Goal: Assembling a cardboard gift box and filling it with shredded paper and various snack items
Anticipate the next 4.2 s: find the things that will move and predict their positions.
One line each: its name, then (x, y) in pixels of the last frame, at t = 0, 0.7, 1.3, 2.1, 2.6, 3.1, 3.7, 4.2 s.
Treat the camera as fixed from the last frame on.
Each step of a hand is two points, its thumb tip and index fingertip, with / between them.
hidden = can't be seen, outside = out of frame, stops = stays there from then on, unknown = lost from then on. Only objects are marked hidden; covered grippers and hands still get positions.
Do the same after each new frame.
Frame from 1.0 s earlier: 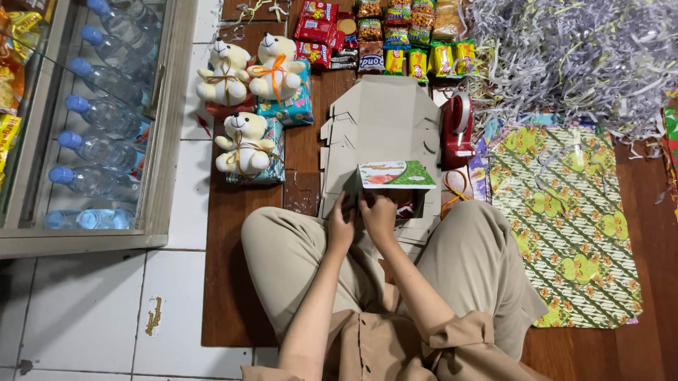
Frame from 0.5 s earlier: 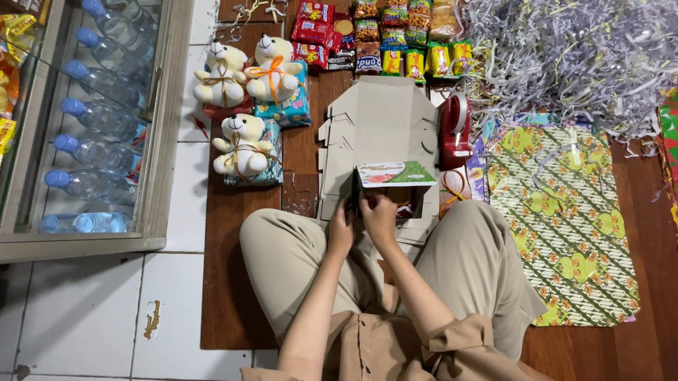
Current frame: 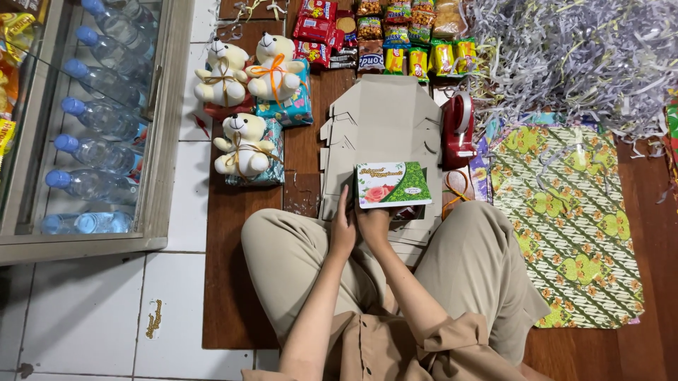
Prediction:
left hand: (351, 209)/(346, 182) (348, 199)/(342, 189) (369, 183)/(355, 179) (358, 202)/(346, 199) (361, 209)/(349, 195) (354, 203)/(350, 196) (359, 216)/(348, 197) (360, 212)/(352, 195)
right hand: (354, 200)/(363, 204) (422, 220)/(421, 220) (442, 175)/(431, 183) (420, 190)/(421, 184) (411, 197)/(420, 182) (372, 217)/(373, 204) stops

